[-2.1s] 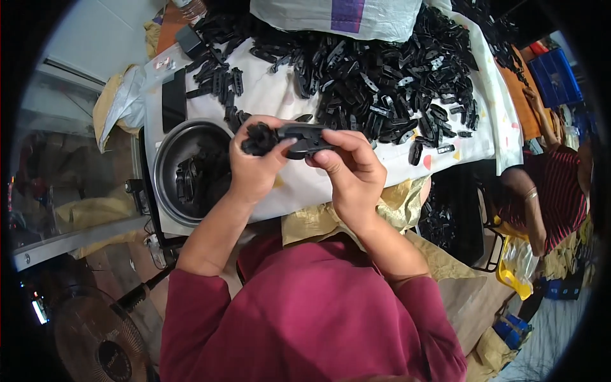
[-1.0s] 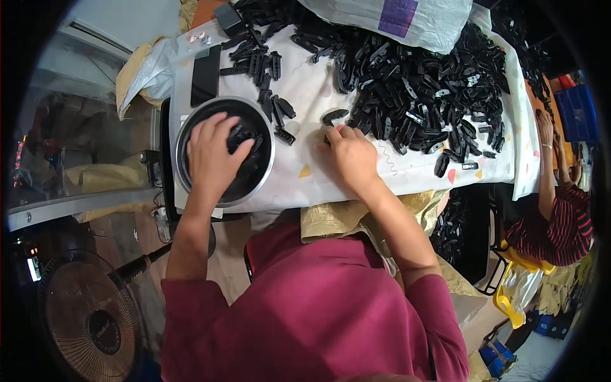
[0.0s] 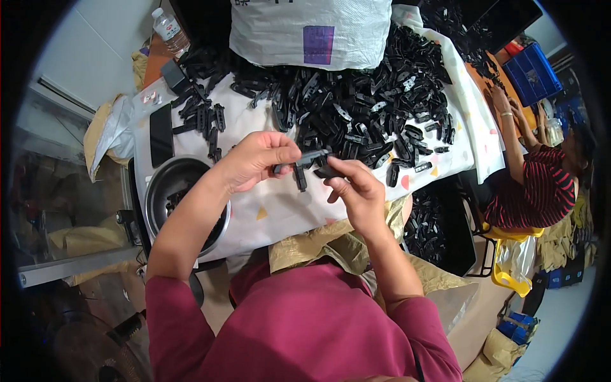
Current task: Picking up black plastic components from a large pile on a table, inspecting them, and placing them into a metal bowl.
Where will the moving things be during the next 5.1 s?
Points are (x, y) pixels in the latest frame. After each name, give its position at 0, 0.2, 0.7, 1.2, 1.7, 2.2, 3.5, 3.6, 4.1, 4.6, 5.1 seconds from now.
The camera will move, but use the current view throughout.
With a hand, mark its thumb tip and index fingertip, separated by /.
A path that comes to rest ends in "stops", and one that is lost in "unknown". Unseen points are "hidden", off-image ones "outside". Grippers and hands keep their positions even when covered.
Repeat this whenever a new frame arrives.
black plastic clip body: (302, 159) (313, 167) (323, 173) (254, 139) hidden hidden hidden hidden hidden hidden hidden
small black plastic lever: (327, 173) (315, 179) (330, 180) hidden hidden hidden hidden hidden hidden hidden hidden
black plastic clip bodies: hidden hidden hidden hidden (284, 175) (267, 161) (282, 194) (277, 200) hidden hidden hidden
black plastic clip body: hidden hidden hidden hidden hidden hidden hidden hidden hidden (234, 133) (269, 144)
small black plastic lever: hidden hidden hidden hidden hidden hidden (274, 155) (274, 155) (274, 155) (278, 153) (255, 159)
left hand: (296, 147)/(298, 152) (314, 158)/(317, 165) (320, 193)/(322, 167) (261, 155)/(261, 134) (281, 181)/(279, 172) (266, 153)/(272, 155) (285, 206)/(284, 181) (271, 212)/(272, 189) (215, 171)/(214, 158) (231, 149)/(223, 135) (234, 138)/(259, 132)
right hand: (330, 182)/(329, 163) (329, 184)/(333, 170) (337, 188)/(341, 170) (337, 170)/(342, 158) (322, 171)/(319, 162) (323, 157)/(320, 148) (301, 199)/(298, 175) (296, 206)/(292, 181) (313, 159)/(306, 151) (294, 161)/(292, 152) (283, 166)/(284, 156)

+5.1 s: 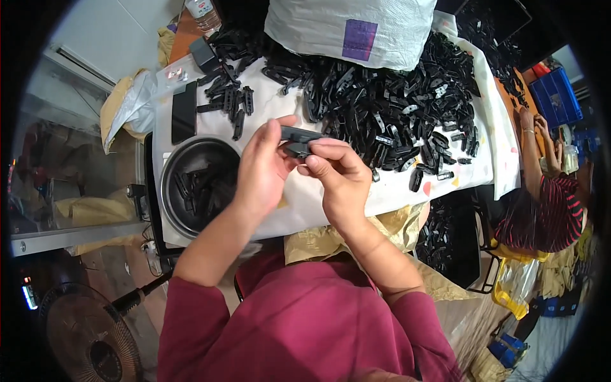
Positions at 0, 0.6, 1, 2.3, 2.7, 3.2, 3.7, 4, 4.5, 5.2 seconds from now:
black plastic clip body: (300, 135) (300, 165) hidden hidden hidden hidden hidden hidden hidden hidden
small black plastic lever: (297, 150) (300, 176) hidden hidden hidden hidden hidden hidden hidden hidden
black plastic clip body: hidden hidden (216, 103) (336, 162) (319, 183) hidden hidden hidden hidden hidden
small black plastic lever: hidden hidden (332, 165) (341, 174) (330, 186) hidden hidden hidden hidden hidden
black plastic clip bodies: hidden hidden hidden hidden hidden (293, 101) (320, 137) (334, 160) (320, 172) hidden
small black plastic lever: hidden hidden hidden hidden (328, 153) (319, 155) (336, 162) (346, 174) (331, 173) hidden
left hand: (265, 125)/(290, 122) (304, 183)/(302, 147) (226, 107)/(225, 102) (337, 184)/(332, 165) (315, 198)/(322, 173) (306, 109)/(294, 112) (328, 144)/(332, 136) (331, 177)/(340, 150) (314, 184)/(323, 161) (247, 120)/(250, 113)
right hand: (313, 159)/(315, 149) (306, 185)/(323, 154) (346, 175)/(340, 162) (344, 186)/(350, 178) (334, 192)/(339, 169) (331, 157)/(331, 153) (350, 169)/(343, 150) (347, 181)/(354, 166) (327, 186)/(340, 160) (292, 166)/(299, 156)

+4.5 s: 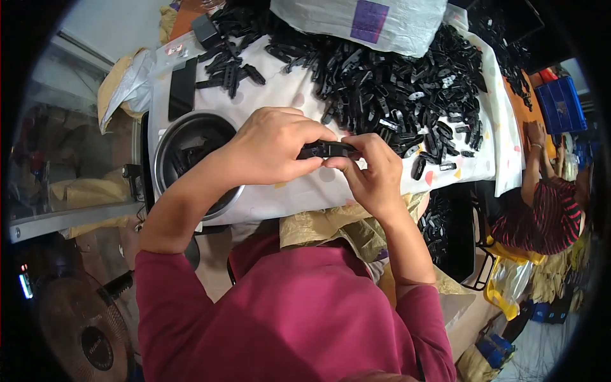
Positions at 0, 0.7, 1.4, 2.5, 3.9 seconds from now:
black plastic clip body: hidden hidden (280, 99) (327, 135) hidden
small black plastic lever: hidden (299, 136) (337, 117) (350, 143) hidden
left hand: (318, 162)/(329, 139) (250, 95)/(253, 89) (286, 86)/(282, 88) (332, 150)/(333, 121) (322, 111)/(320, 106)
right hand: (331, 165)/(346, 139) (294, 144)/(302, 135) (342, 132)/(335, 118) (337, 154)/(353, 142) (364, 154)/(372, 149)

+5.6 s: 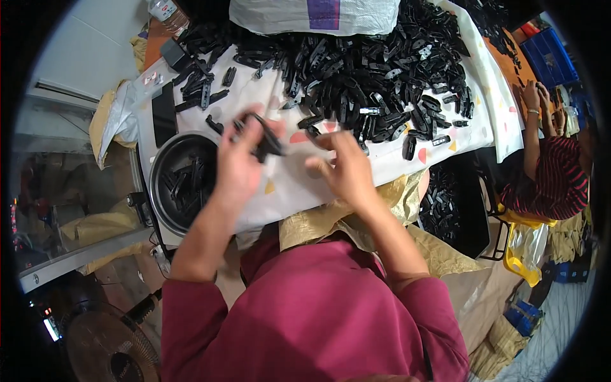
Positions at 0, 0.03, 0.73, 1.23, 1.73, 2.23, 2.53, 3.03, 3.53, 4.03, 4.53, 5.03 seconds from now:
black plastic clip bodies: (262, 136) (248, 130) hidden hidden hidden hidden hidden hidden hidden hidden hidden hidden
black plastic clip bodies: hidden hidden hidden (302, 127) (302, 142) (309, 144) (312, 151) (195, 181) hidden hidden hidden hidden
small black plastic lever: (315, 134) (319, 137) (338, 127) (312, 149) (315, 145) (315, 154) (318, 157) hidden hidden hidden hidden hidden
black plastic clip body: hidden hidden hidden hidden hidden hidden hidden hidden (293, 79) (315, 127) (309, 144) hidden
small black plastic lever: (310, 121) (310, 121) (310, 121) (310, 121) (310, 121) (310, 121) (310, 121) (310, 121) (320, 125) (306, 140) (311, 151) hidden
left hand: (272, 135)/(266, 114) (257, 117)/(254, 102) (282, 91)/(281, 79) (293, 139)/(313, 123) (300, 163)/(314, 128) (306, 172)/(316, 136) (307, 170)/(314, 137) (200, 190)/(194, 169) (289, 86)/(286, 79) (310, 118)/(320, 118) (309, 168)/(313, 136) (300, 73)/(286, 66)
right hand: (313, 159)/(324, 140) (318, 153)/(329, 136) (347, 134)/(341, 127) (334, 146)/(327, 132) (333, 150)/(331, 136) (333, 158)/(331, 146) (327, 164)/(332, 127) (336, 131)/(332, 119) (326, 134)/(330, 126) (330, 144)/(335, 131) (328, 150)/(342, 129) (369, 140)/(379, 129)

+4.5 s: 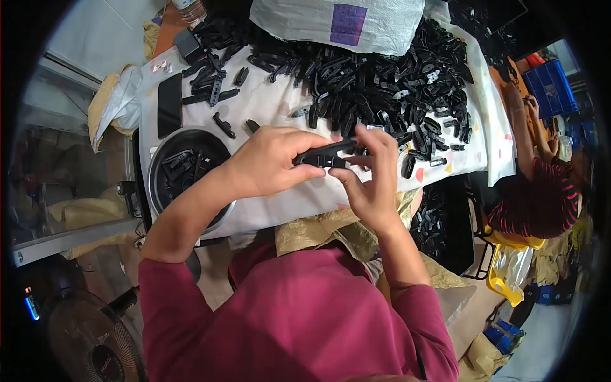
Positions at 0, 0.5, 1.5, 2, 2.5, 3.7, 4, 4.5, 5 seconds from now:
black plastic clip bodies: hidden (310, 76) (314, 137) (287, 125) hidden hidden hidden hidden hidden
small black plastic lever: hidden (382, 158) (335, 154) hidden hidden hidden hidden hidden hidden
black plastic clip bodies: hidden hidden hidden hidden (310, 65) (334, 138) (341, 147) (205, 164) hidden
small black plastic lever: hidden hidden hidden (328, 150) (349, 150) (348, 160) (354, 153) hidden hidden
left hand: (320, 177)/(327, 146) (314, 82)/(300, 72) (317, 154)/(320, 138) (295, 142)/(294, 111) (311, 71)/(300, 59) (336, 168)/(342, 141) (330, 165)/(344, 130) (209, 180)/(206, 151) (274, 91)/(265, 83)
right hand: (341, 162)/(358, 143) (374, 155)/(385, 146) (340, 163)/(345, 148) (327, 158)/(337, 139) (347, 157)/(353, 147) (355, 167)/(361, 156) (350, 161)/(364, 127) (332, 155)/(342, 125) (321, 132)/(332, 129)

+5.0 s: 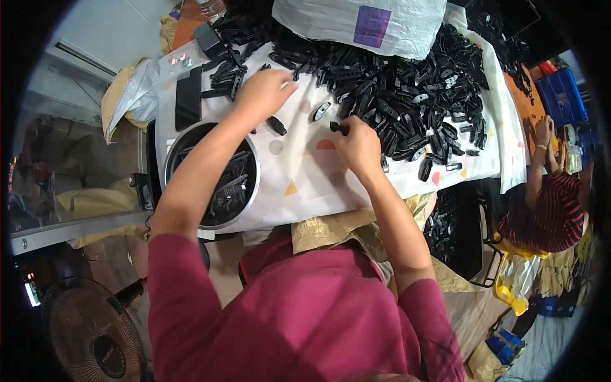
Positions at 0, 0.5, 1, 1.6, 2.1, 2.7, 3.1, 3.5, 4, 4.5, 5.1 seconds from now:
black plastic clip body: hidden (333, 106) (348, 136) hidden hidden hidden hidden hidden hidden hidden hidden
small black plastic lever: (338, 128) (350, 131) (355, 146) hidden hidden hidden hidden hidden hidden hidden hidden
black plastic clip bodies: hidden hidden hidden (283, 75) (301, 107) (327, 143) (335, 168) (320, 165) (233, 155) hidden hidden
small black plastic lever: hidden hidden hidden hidden (379, 147) (361, 158) (355, 172) (338, 172) hidden hidden hidden
black plastic clip body: hidden hidden hidden hidden hidden hidden hidden hidden hidden (295, 63) (352, 136)
small black plastic lever: hidden hidden hidden hidden hidden hidden hidden hidden (376, 146) (368, 162) (353, 150)
left hand: (293, 90)/(283, 82) (324, 109)/(331, 104) (344, 160)/(349, 129) (279, 77)/(286, 70) (315, 102)/(309, 101) (339, 144)/(333, 134) (356, 190)/(346, 143) (325, 184)/(329, 146) (242, 164)/(213, 118) (287, 70)/(284, 62) (349, 166)/(354, 131)
right hand: (338, 132)/(348, 130) (361, 138)/(363, 126) (361, 152)/(375, 131) (424, 151)/(430, 141) (375, 152)/(385, 153) (371, 165)/(370, 148) (360, 184)/(379, 176) (336, 195)/(358, 166) (368, 151)/(381, 143) (381, 161)/(379, 157) (363, 157)/(371, 151)

